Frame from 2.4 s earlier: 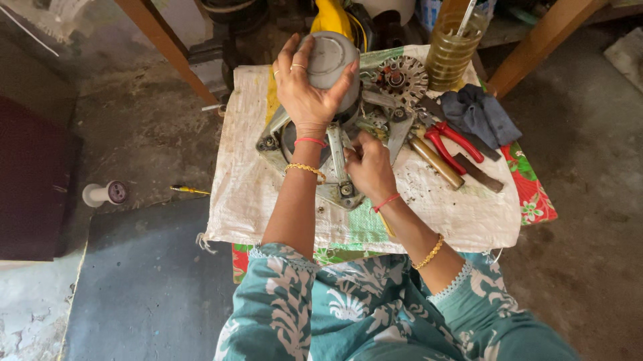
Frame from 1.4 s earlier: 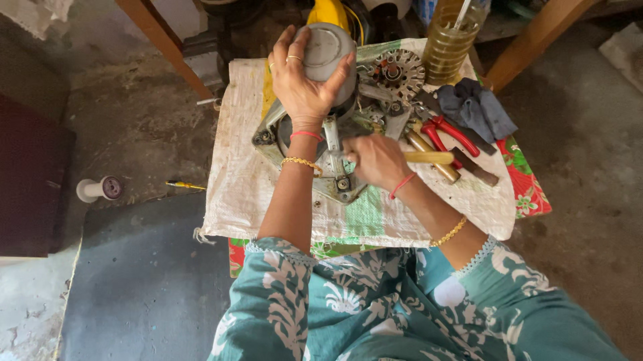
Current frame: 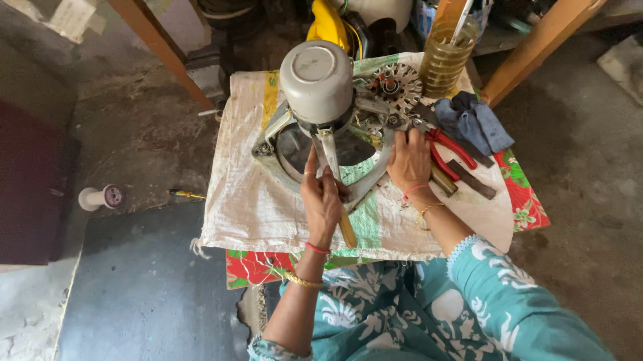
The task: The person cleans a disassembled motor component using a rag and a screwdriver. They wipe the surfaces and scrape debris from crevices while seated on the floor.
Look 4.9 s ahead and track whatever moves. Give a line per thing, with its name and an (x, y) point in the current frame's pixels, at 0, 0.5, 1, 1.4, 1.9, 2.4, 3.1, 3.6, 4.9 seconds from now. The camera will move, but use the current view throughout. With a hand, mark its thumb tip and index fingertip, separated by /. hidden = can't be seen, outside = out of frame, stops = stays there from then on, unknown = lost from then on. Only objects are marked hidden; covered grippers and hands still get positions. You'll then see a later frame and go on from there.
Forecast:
knife with yellow wooden handle: (337, 203) (353, 195) (354, 190) (352, 192) (354, 188) (354, 192) (351, 196) (352, 193) (329, 196)
left hand: (327, 169)/(313, 144) (339, 160)/(315, 138) (339, 158)/(315, 139) (339, 162)/(314, 141) (342, 160)/(317, 135) (339, 166)/(314, 141) (337, 167)/(314, 142) (341, 165)/(316, 141) (331, 180)/(316, 151)

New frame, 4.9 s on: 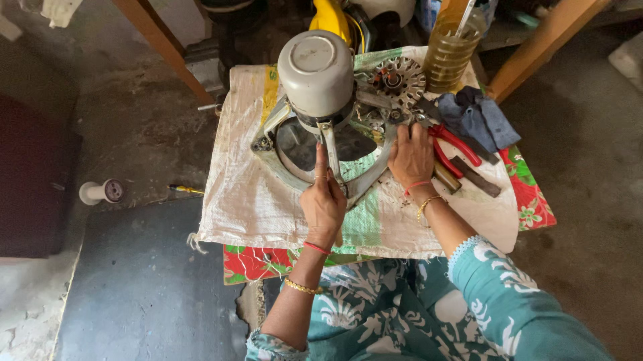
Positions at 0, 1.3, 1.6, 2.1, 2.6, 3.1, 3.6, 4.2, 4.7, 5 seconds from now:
knife with yellow wooden handle: (328, 191) (318, 198) (328, 190) (322, 187) (322, 187) (320, 189) (323, 188) (317, 202) (283, 187) (275, 179)
left hand: (329, 174)/(314, 144) (317, 181)/(293, 150) (338, 175)/(317, 146) (327, 179)/(314, 143) (325, 179)/(314, 141) (322, 179)/(299, 148) (329, 180)/(316, 144) (318, 183)/(297, 152) (297, 166)/(303, 145) (295, 162)/(304, 137)

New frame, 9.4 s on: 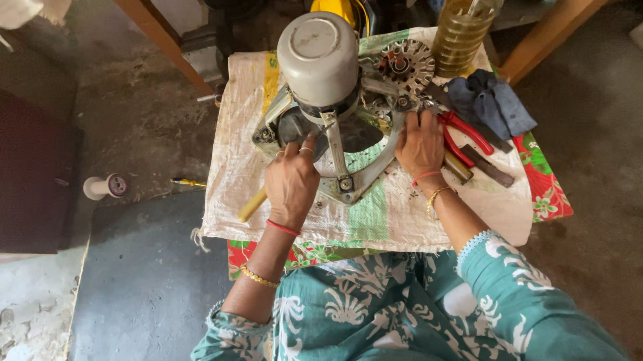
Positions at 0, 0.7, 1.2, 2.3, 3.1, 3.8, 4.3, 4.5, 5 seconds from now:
knife with yellow wooden handle: (277, 178) (272, 172) (273, 172) (275, 178) (281, 182) (286, 186) (289, 189) (326, 174) (354, 180)
left hand: (302, 161)/(310, 134) (302, 153)/(305, 135) (302, 155)/(305, 135) (302, 154)/(303, 141) (313, 165)/(323, 153) (318, 165)/(330, 156) (320, 169)/(330, 167) (334, 165)/(338, 163) (354, 156)/(361, 148)
right hand: (402, 132)/(408, 123) (403, 130)/(408, 120) (404, 133)/(408, 122) (403, 133)/(409, 123) (404, 130)/(410, 121) (402, 131)/(408, 123) (401, 129)/(407, 120) (402, 130)/(408, 123) (363, 187)/(357, 161)

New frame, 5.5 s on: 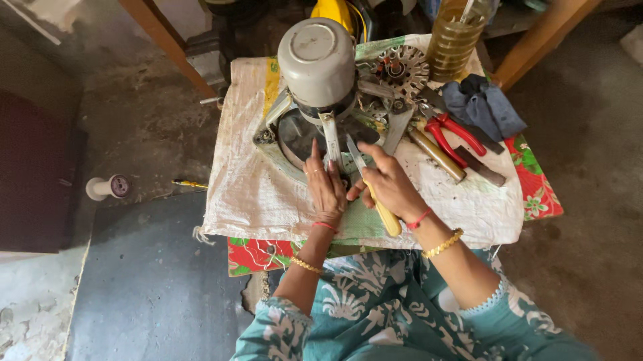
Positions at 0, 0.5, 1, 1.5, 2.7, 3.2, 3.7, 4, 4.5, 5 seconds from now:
knife with yellow wooden handle: (374, 188) (371, 170) (368, 204) (376, 205) (481, 141) (495, 134) (484, 149) (403, 150) (383, 154) (390, 150)
dark blue rag: (482, 107) (482, 107) (482, 107) (482, 107) (482, 107) (481, 105) (472, 121) (471, 127) stops
left hand: (331, 157)/(312, 135) (331, 159)/(321, 136) (331, 159)/(318, 135) (333, 157)/(320, 135) (332, 155)/(332, 144) (331, 155)/(334, 151) (330, 155)/(333, 152) (329, 156)/(333, 155) (331, 156)/(332, 163) (321, 156)/(316, 146)
right hand: (366, 169)/(356, 147) (359, 152)/(348, 136) (355, 191)/(345, 162) (366, 193)/(354, 169) (478, 148)/(476, 148) (489, 145)/(486, 127) (473, 158)/(471, 147) (410, 164)/(398, 151) (370, 153)/(362, 149) (373, 149)/(372, 153)

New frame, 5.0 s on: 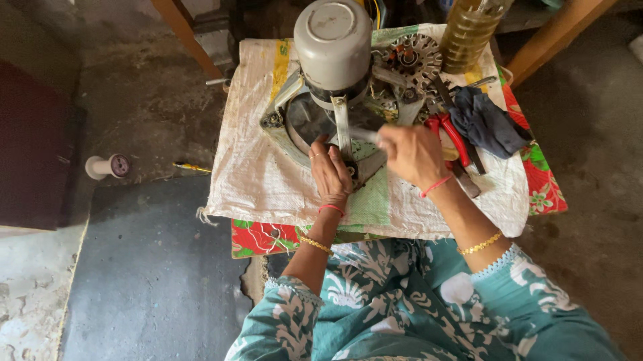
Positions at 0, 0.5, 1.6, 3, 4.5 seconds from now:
knife with yellow wooden handle: (402, 143) (427, 157) (454, 162) stops
dark blue rag: (488, 122) (488, 122) (394, 142) (388, 140) (401, 153)
left hand: (332, 147)/(326, 136) (332, 145)/(322, 130) (312, 144)/(302, 130) (351, 39)/(320, 4) (316, 132)/(313, 117)
right hand: (385, 141)/(384, 146) (419, 157)/(425, 152) (326, 134)/(328, 118) (382, 100)/(382, 99) (365, 157)/(357, 148)

